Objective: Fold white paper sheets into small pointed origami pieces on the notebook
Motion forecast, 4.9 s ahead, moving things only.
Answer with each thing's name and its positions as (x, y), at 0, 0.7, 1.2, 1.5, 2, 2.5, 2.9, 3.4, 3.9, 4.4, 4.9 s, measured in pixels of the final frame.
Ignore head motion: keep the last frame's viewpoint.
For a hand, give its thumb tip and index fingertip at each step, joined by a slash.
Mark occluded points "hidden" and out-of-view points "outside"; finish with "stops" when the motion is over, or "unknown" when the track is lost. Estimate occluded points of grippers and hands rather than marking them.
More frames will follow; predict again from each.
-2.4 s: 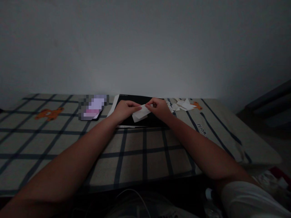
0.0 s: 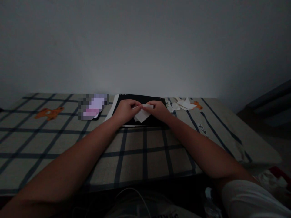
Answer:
white folded origami paper: (142, 114) (145, 115) (143, 113) (140, 106) (143, 104) stops
left hand: (142, 107)/(142, 107) (143, 108)/(142, 109) (141, 105)/(140, 108) (136, 100)/(136, 102) (138, 105)/(135, 97) (142, 115)/(144, 111) (142, 115)/(146, 112) (142, 115)/(145, 112) (145, 119)/(146, 111) (145, 120)/(145, 110) (145, 122)/(144, 110)
right hand: (142, 107)/(143, 109) (148, 108)/(144, 108) (145, 106)/(144, 105) (144, 104)/(148, 105) (149, 103)/(151, 106) (152, 105)/(152, 106) (151, 104)/(151, 104) (151, 103)/(150, 103) (151, 103)/(151, 105) (151, 107)/(150, 108) (149, 107)/(150, 108)

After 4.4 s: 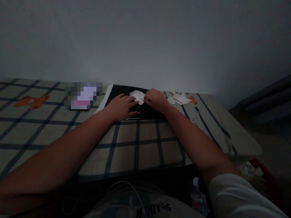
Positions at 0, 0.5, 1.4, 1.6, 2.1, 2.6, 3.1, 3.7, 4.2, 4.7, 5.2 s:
left hand: (139, 113)/(139, 103) (139, 115)/(139, 103) (141, 117)/(139, 103) (141, 117)/(140, 102) (142, 116)/(139, 102) (140, 119)/(140, 104) (141, 120)/(141, 105) (140, 118)/(139, 102) (142, 116)/(139, 102) stops

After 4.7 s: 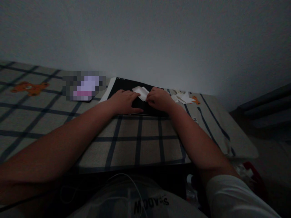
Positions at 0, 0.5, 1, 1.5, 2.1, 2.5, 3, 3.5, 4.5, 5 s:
left hand: (143, 111)/(139, 96) (143, 111)/(140, 99) (143, 110)/(140, 99) (143, 110)/(140, 99) (143, 110)/(141, 98) (143, 109)/(140, 99) (143, 110)/(141, 99) (143, 110)/(141, 99) (143, 115)/(143, 101) (142, 115)/(144, 101)

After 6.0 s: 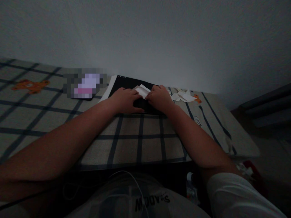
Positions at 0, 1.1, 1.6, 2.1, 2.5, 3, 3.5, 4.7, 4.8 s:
white folded origami paper: (142, 91) (141, 91) (141, 91) (142, 91) (141, 90) (141, 91) (141, 91) (144, 97) (145, 97)
left hand: (144, 111)/(143, 98) (144, 111)/(143, 97) (144, 111)/(143, 97) (145, 110)/(143, 97) (145, 111)/(143, 98) (145, 111)/(143, 97) (145, 111)/(143, 98) (141, 105)/(144, 98) (141, 104)/(143, 97)
right hand: (149, 99)/(147, 100) (147, 99)/(146, 100) (147, 99)/(146, 100) (147, 101)/(147, 101) (145, 101)/(142, 99) (145, 100)/(145, 99) (148, 93)/(146, 94) (146, 97)/(142, 91) (146, 97)/(143, 91)

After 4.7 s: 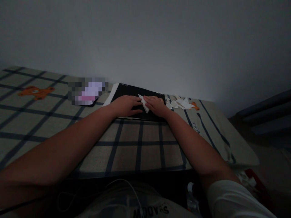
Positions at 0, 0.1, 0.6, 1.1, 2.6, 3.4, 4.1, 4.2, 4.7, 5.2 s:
left hand: (141, 112)/(144, 105) (141, 111)/(143, 104) (141, 110)/(143, 102) (142, 105)/(140, 103) (141, 109)/(142, 102) (135, 106)/(142, 104) (140, 107)/(142, 103) (140, 108)/(142, 103) (141, 111)/(141, 103) (141, 112)/(142, 103)
right hand: (146, 104)/(143, 98) (146, 104)/(143, 98) (145, 105)/(142, 99) (146, 105)/(144, 102) (142, 108)/(143, 102) (144, 107)/(146, 106) (146, 106)/(141, 104) (146, 106)/(143, 105) (147, 104)/(147, 105) (151, 101)/(153, 103)

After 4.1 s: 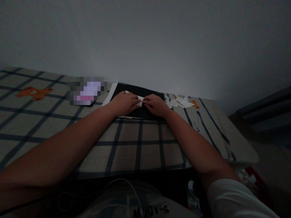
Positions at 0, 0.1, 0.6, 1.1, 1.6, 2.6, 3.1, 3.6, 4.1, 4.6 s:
left hand: (140, 106)/(141, 102) (140, 107)/(142, 102) (141, 111)/(141, 102) (140, 112)/(141, 102) (140, 111)/(142, 102) (141, 107)/(137, 99) (142, 109)/(141, 101) (143, 108)/(141, 100) (142, 108)/(140, 101) (136, 101)/(137, 100)
right hand: (146, 105)/(141, 103) (145, 105)/(142, 104) (146, 103)/(147, 104) (151, 100)/(152, 102) (146, 104)/(143, 105) (144, 106)/(140, 105) stops

